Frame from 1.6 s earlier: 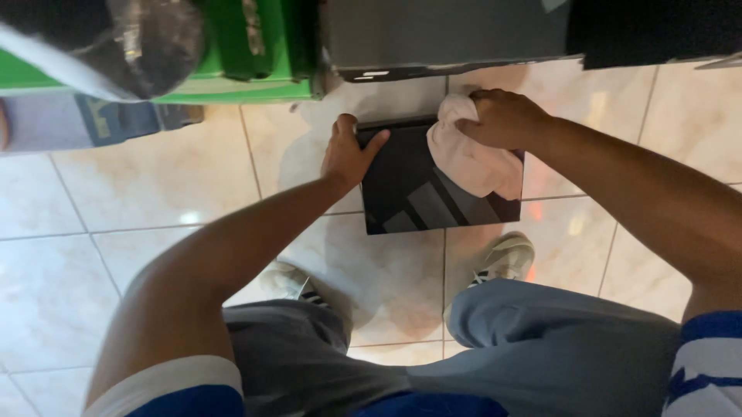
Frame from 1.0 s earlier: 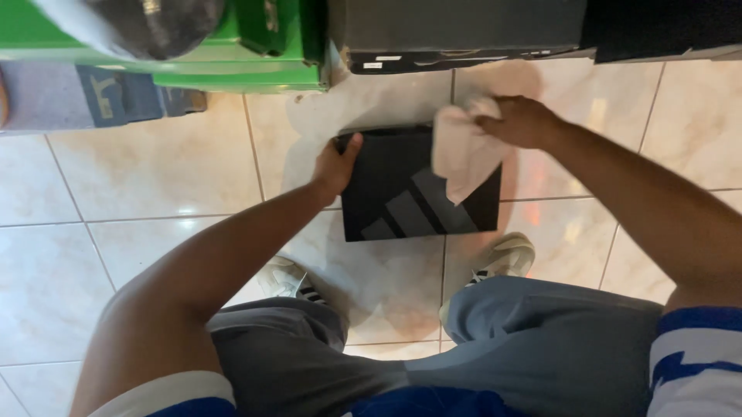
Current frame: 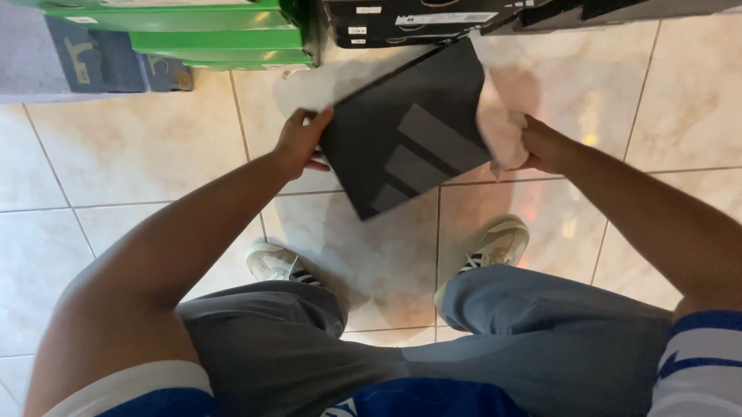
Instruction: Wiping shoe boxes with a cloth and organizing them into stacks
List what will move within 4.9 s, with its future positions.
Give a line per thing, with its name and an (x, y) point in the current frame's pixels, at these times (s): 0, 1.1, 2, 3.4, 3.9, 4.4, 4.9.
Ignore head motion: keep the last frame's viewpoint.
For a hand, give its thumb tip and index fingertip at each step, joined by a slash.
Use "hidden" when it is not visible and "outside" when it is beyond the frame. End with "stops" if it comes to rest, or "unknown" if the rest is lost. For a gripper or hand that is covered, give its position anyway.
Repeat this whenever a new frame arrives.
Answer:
pale pink cloth: (499, 122) (441, 85) (497, 139) (367, 214) (571, 127) (524, 137) (582, 175)
black Adidas shoe box: (403, 127) (420, 135) (412, 139) (432, 155) (450, 144) (410, 131) (477, 143)
left hand: (330, 104)/(318, 115) (376, 164)/(366, 177) (356, 151)/(334, 129) (370, 245)/(362, 248) (383, 141)/(402, 101) (391, 103)/(352, 92) (502, 96)/(494, 46)
right hand: (515, 94)/(490, 102) (460, 100)/(453, 66) (512, 150)/(502, 131) (390, 233)/(370, 215) (586, 149)/(577, 117) (520, 136)/(523, 113) (584, 168)/(570, 166)

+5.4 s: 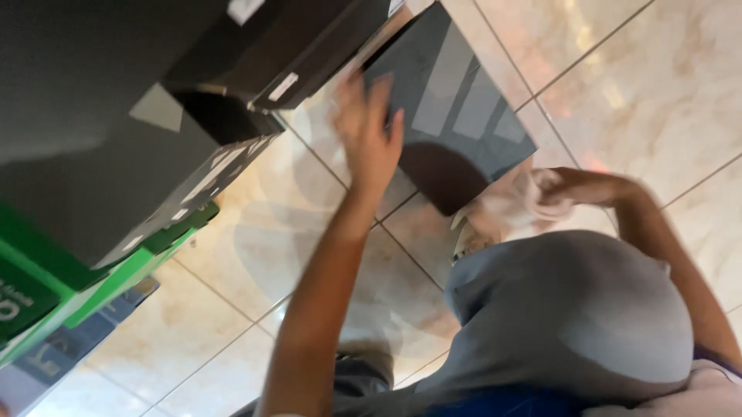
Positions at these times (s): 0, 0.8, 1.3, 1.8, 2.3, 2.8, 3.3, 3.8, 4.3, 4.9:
pale pink cloth: (527, 199) (524, 85) (508, 82) (515, 78) (315, 204) outside outside outside outside (201, 319)
black Adidas shoe box: (446, 110) (427, 120) (438, 128) (430, 113) (408, 124) stops
large black Adidas shoe box: (99, 185) (99, 185) (99, 185) (99, 185) (99, 185) (99, 185) outside outside (89, 273) (272, 288)
left hand: (399, 114)/(385, 85) (398, 118)/(402, 89) (407, 117)/(410, 83) (360, 153)/(327, 142) (194, 173)/(192, 154) (126, 190)/(197, 151) (136, 210)/(175, 158) (114, 228)/(152, 190) (133, 349)/(186, 306) (226, 351)/(230, 315)
right hand: (542, 201)/(541, 194) (526, 103)/(520, 101) (508, 90)/(513, 63) (508, 83)/(511, 80) (320, 219)/(297, 154) outside outside outside outside (231, 333)/(195, 321)

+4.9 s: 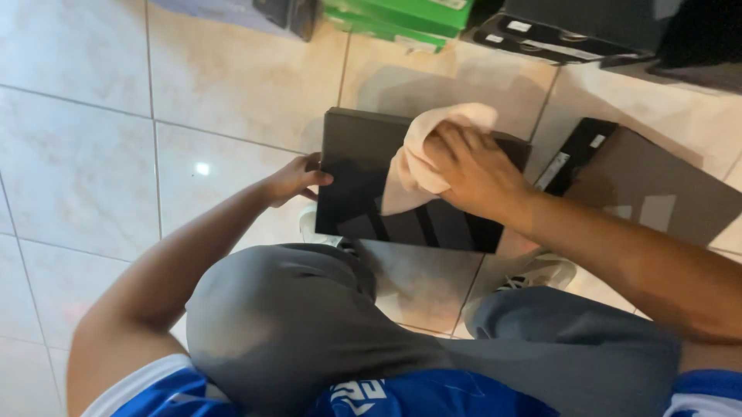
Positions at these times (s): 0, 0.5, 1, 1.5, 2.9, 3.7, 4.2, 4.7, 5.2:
pale pink cloth: (427, 151) (346, 167) (343, 146) (359, 99) (482, 120) (485, 140) (488, 182) (503, 149) (451, 208)
large black Adidas shoe box: (412, 183) (407, 158) (407, 156) (395, 162) (390, 154) (399, 155) (399, 136) (430, 151) (396, 141)
left hand: (331, 183)/(333, 160) (322, 160)/(301, 128) (320, 167)/(305, 134) (320, 161)/(306, 132) (318, 160)/(307, 132) (330, 173)/(317, 117) (349, 186)/(312, 138) (368, 195)/(349, 170) (360, 192)/(344, 158)
right hand: (426, 185)/(424, 147) (356, 218)/(348, 197) (352, 190)/(337, 160) (350, 98)/(353, 93) (489, 116)/(489, 99) (500, 112)/(495, 95) (502, 168)/(491, 174) (529, 126)/(518, 122) (461, 181)/(450, 174)

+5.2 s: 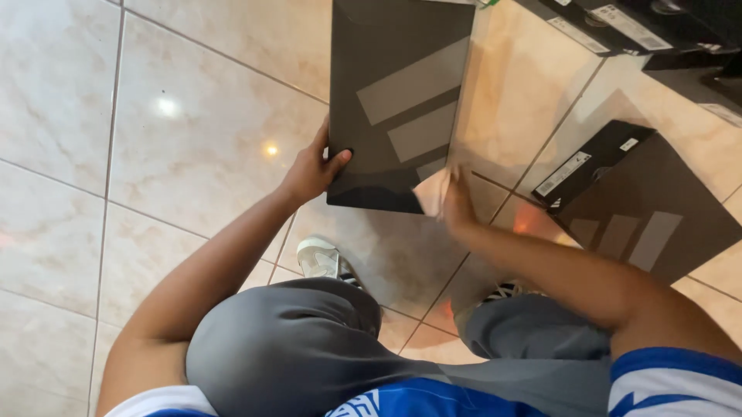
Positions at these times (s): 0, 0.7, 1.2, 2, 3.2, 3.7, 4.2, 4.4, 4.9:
pale pink cloth: (434, 192) (450, 114) (486, 153) (428, 171) (415, 263) (391, 251) (393, 202) (410, 173) (415, 143)
large black Adidas shoe box: (397, 102) (412, 158) (389, 122) (348, 148) (347, 176) stops
white tissue paper sheet: hidden hidden hidden (339, 178) (389, 189) (368, 158) (345, 144) (342, 110) (364, 109)
left hand: (343, 155)/(331, 111) (372, 192)/(387, 149) (367, 168)/(367, 125) (202, 170)/(250, 180) (339, 189)/(347, 183) (366, 91)/(368, 85) (316, 175)/(319, 156) (369, 133)/(349, 68) (360, 102)/(349, 63)
right hand: (451, 165)/(439, 157) (437, 94)/(437, 73) (491, 121)/(479, 154) (441, 168)/(420, 158) (408, 339)/(392, 325) (399, 312)/(374, 298) (390, 230)/(371, 194) (397, 156)/(393, 111) (407, 120)/(406, 92)

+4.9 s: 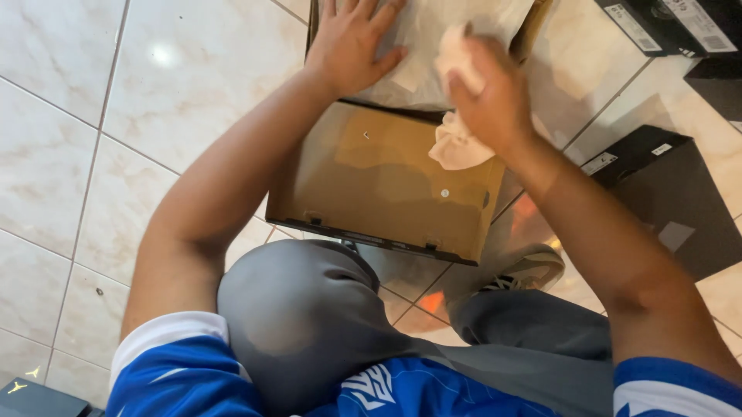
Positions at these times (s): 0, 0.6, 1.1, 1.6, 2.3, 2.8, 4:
pale pink cloth: (459, 104) (379, 88) (432, 84) (536, 153) (492, 124) (503, 128) (484, 76)
large black Adidas shoe box: (400, 122) (414, 115) (411, 101) (394, 106) (409, 3) (409, 9) (364, 90)
white tissue paper sheet: (435, 49) (386, 37) (386, 37) (386, 37) hidden hidden hidden
left hand: (401, 48)/outside (298, 135)/(312, 123) (286, 119)/(298, 102) (271, 125)/(279, 93) (298, 13)/(291, 20) (299, 3)/(300, 7) (275, 150)/(268, 135)
right hand: (455, 76)/(464, 42) (367, 140)/(341, 110) (408, 151)/(382, 123) (590, 143)/(563, 122) (481, 78)/(493, 78) (481, 73)/(494, 49) (448, 72)/(472, 45)

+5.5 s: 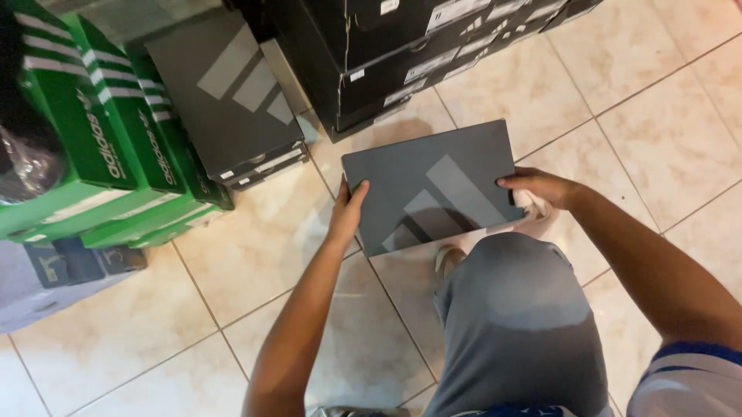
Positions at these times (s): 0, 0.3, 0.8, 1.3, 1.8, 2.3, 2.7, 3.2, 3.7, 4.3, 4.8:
pale pink cloth: (531, 206) (521, 190) (528, 161) (265, 113) (247, 134) (224, 104) (244, 119) (233, 214) (249, 337) (234, 282) (245, 263)
large black Adidas shoe box: (431, 188) (425, 173) (374, 188) stops
small black Adidas shoe box: (226, 93) (226, 93) (226, 93) (226, 93) (200, 102) (221, 127) (226, 141) (233, 223) (262, 304) (270, 286) (273, 290)
left hand: (372, 177)/(350, 174) (371, 167)/(349, 166) (322, 186)/(328, 180) (201, 153)/(204, 173) (179, 148)/(184, 192) (199, 180)/(192, 211) (186, 196)/(192, 209) (191, 287)/(207, 283) (214, 360)/(211, 351) (201, 362)/(176, 357) (214, 368)/(176, 365)
right hand: (500, 182)/(499, 175) (496, 161)/(493, 164) (485, 151)/(514, 153) (233, 157)/(229, 131) (184, 105)/(183, 84) (148, 58)/(143, 27) (163, 68)/(192, 60) (160, 160)/(155, 151) (207, 343)/(209, 336) (226, 293)/(197, 290) (207, 269)/(220, 258)

